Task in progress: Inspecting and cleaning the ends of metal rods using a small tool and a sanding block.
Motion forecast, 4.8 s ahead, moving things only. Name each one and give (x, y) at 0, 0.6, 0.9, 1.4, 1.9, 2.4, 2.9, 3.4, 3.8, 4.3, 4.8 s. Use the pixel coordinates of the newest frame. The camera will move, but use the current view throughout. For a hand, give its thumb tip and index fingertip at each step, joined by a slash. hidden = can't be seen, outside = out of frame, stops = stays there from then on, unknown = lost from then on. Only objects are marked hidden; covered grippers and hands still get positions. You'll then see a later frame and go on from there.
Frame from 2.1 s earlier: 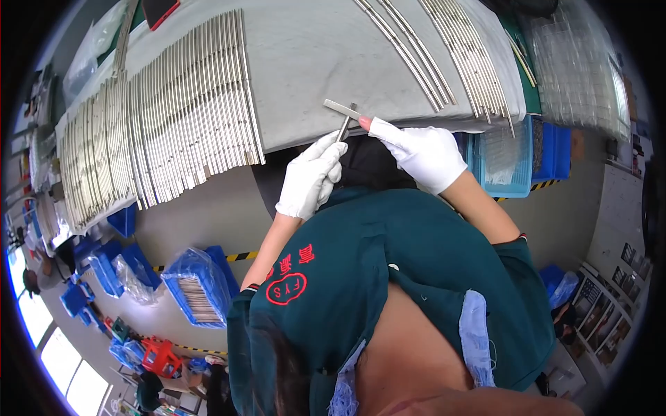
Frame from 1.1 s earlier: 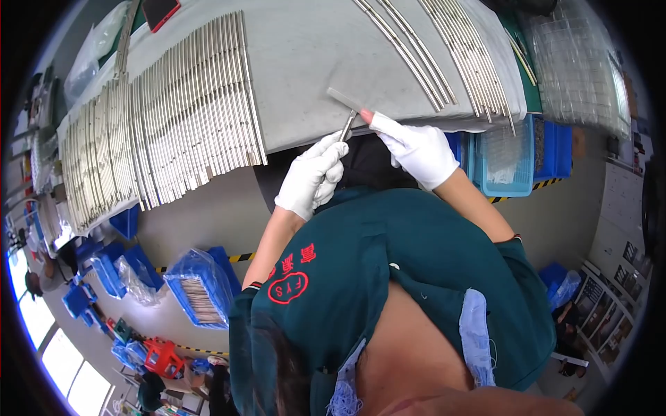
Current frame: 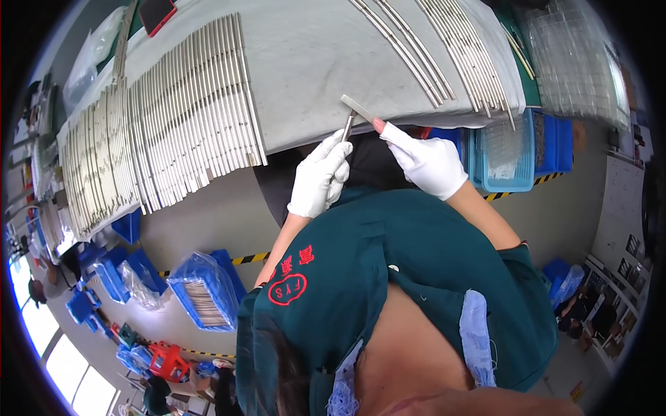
flat metal hand file: (363, 112) (360, 110) (370, 87) (374, 104) (402, 83) (434, 62) (409, 45) (360, 92) (363, 91) (375, 97) (350, 112)
steel rod: (344, 136) (344, 137) (345, 131) (343, 130) (362, 151) (405, 36) (403, 37) (403, 37) (403, 37) (403, 37) hidden
steel rod: (251, 90) (251, 90) (251, 90) (251, 90) (251, 90) (251, 90) (257, 80) (206, 38) (361, 100) (332, 130) (339, 133)
left hand: (344, 147)/(348, 137) (345, 145)/(348, 134) (345, 144)/(348, 132) (342, 143)/(349, 135) (355, 162)/(355, 132) (261, 150)/(253, 106) (256, 155)/(268, 137) (165, 4)/outside (352, 105)/(352, 116) (337, 137)/(347, 131) (342, 140)/(349, 136)
right hand: (394, 144)/(374, 121) (388, 143)/(372, 119) (392, 129)/(381, 102) (394, 143)/(383, 110) (409, 134)/(395, 131) (437, 95)/(437, 82) (414, 101)/(413, 71) (383, 123)/(368, 102) (386, 124)/(373, 102) (403, 131)/(388, 109) (393, 138)/(371, 125)

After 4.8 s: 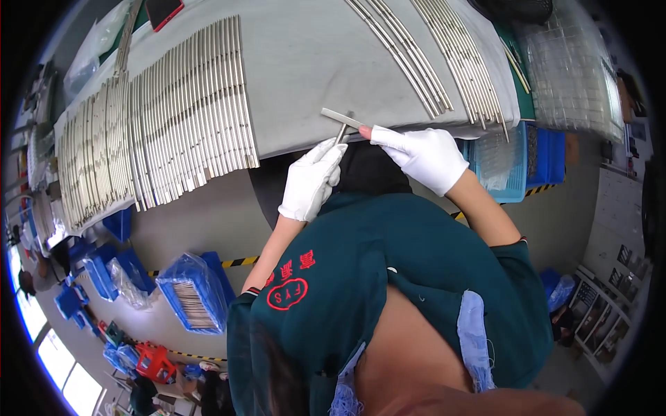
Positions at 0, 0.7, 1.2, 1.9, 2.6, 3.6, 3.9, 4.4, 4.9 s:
flat metal hand file: (348, 121) (357, 117) (364, 131) (354, 118) (361, 123) (355, 124) (358, 124) (377, 92) (524, 76)
steel rod: (337, 140) (337, 143) (341, 142) (341, 141) (342, 143) (344, 140) (344, 138) (345, 140) (404, 66)
left hand: (339, 147)/(346, 144) (340, 148)/(347, 146) (344, 148)/(350, 149) (343, 149)/(351, 146) (344, 149)/(351, 143) (343, 148)/(351, 147) (343, 148)/(351, 146) (348, 152)/(354, 148) (290, 147)/(255, 99)
right hand: (388, 148)/(368, 134) (387, 146)/(370, 126) (393, 157)/(377, 142) (382, 144)/(366, 127) (386, 154)/(371, 130) (384, 154)/(368, 135) (382, 151)/(367, 130) (383, 133)/(384, 105) (494, 101)/(478, 94)

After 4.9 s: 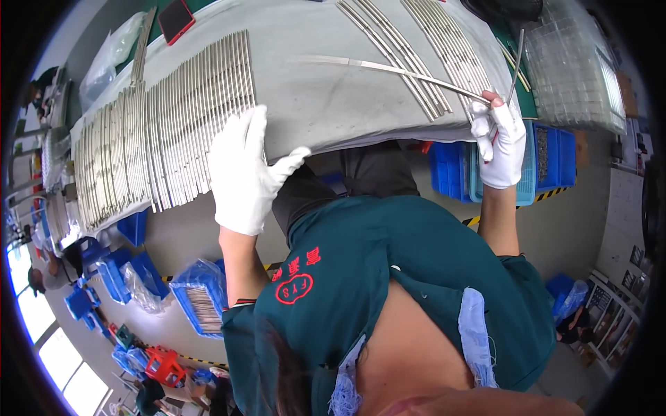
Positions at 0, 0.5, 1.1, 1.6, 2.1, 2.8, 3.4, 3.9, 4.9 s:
flat metal hand file: (516, 71) (417, 83) (382, 84) (373, 113) (353, 130) (346, 115) (366, 138) (342, 115) (343, 125)
steel rod: (254, 94) (255, 98) (354, 107) (328, 145) (340, 146) stops
left hand: (297, 152)/(263, 108) (280, 164)/(276, 149) (353, 113)/(366, 121) (327, 146)/(346, 156) (341, 155)/(351, 150) stops
right hand: (489, 98)/(474, 93) (425, 118)/(426, 99) (399, 113)/(394, 91) (400, 149)/(388, 127) (389, 156)/(370, 140) (383, 147)/(366, 134) (394, 160)/(377, 143) (378, 147)/(358, 131) (383, 154)/(363, 137)

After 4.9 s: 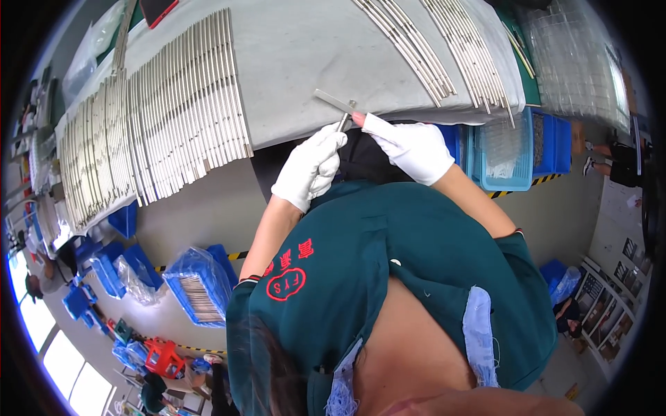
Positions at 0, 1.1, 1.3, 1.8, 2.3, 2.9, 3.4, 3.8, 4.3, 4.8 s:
flat metal hand file: (339, 105) (361, 109) (351, 84) (405, 71) (357, 118) (362, 117) (356, 119) (342, 97) (370, 86) (463, 75)
steel rod: (340, 127) (341, 129) (343, 128) (368, 124) (333, 131) (335, 134) (335, 129) (334, 129) (338, 129) (373, 114)
left hand: (340, 137)/(347, 133) (340, 137)/(350, 132) (343, 136)/(350, 131) (359, 140)/(362, 138) (334, 140)/(336, 134) (334, 137)/(337, 131) (333, 139)/(342, 137) (335, 140)/(342, 133) (340, 140)/(347, 133) (339, 137)/(309, 72)
right hand: (382, 136)/(360, 118) (383, 141)/(369, 120) (383, 123)/(373, 98) (410, 104)/(391, 98) (395, 143)/(375, 126) (393, 139)/(377, 124) (390, 145)/(370, 125) (378, 135)/(360, 115) (390, 128)/(381, 96) (451, 99)/(433, 101)

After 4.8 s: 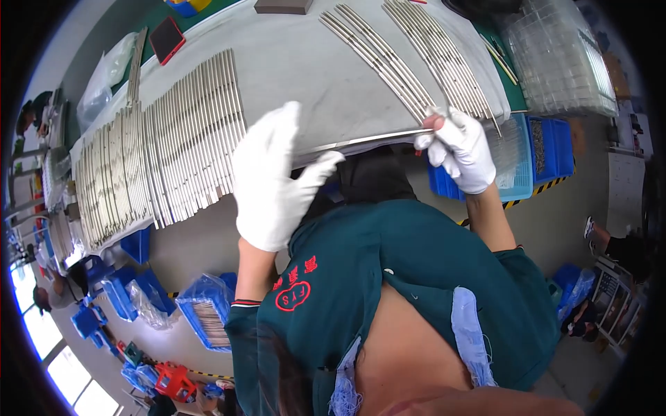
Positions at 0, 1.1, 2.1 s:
flat metal hand file: (441, 94) (354, 114) (362, 125)
steel rod: (364, 139) (386, 66) (386, 66)
steel rod: (241, 112) (212, 135) (330, 157)
left hand: (334, 163)/(302, 107) (184, 151)/(200, 126) (327, 159)/(345, 160)
right hand: (432, 118)/(418, 122) (384, 144)/(369, 121) (394, 153)/(376, 132)

